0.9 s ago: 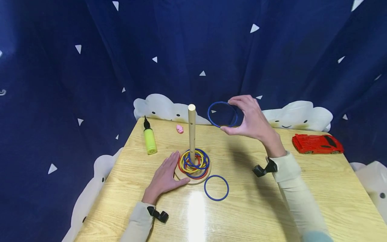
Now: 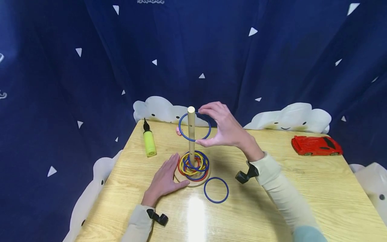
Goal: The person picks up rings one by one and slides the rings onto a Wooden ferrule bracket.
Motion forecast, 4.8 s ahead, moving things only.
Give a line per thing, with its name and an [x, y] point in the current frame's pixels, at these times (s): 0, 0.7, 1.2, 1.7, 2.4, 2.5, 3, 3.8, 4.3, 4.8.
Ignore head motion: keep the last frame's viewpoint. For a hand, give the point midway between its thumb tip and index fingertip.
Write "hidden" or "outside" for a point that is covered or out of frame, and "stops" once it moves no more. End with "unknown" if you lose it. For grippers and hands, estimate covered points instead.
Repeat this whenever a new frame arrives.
blue plastic ring: [195, 127] [194, 163] stops
blue plastic ring: [216, 190] [216, 190] [216, 190] [216, 190] [216, 190] [216, 190] [216, 189] [216, 191] [221, 176] [223, 142]
right hand: [200, 128] [196, 161] [199, 162] [214, 172] [218, 186] [219, 187] [219, 189] [220, 191] [224, 176] [228, 143]

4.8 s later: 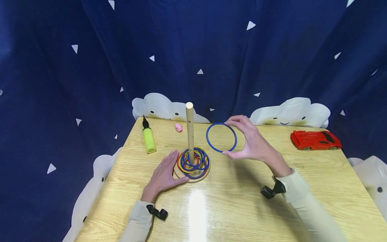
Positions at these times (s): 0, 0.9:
blue plastic ring: [221, 138] [200, 106]
right hand: [226, 139] [207, 107]

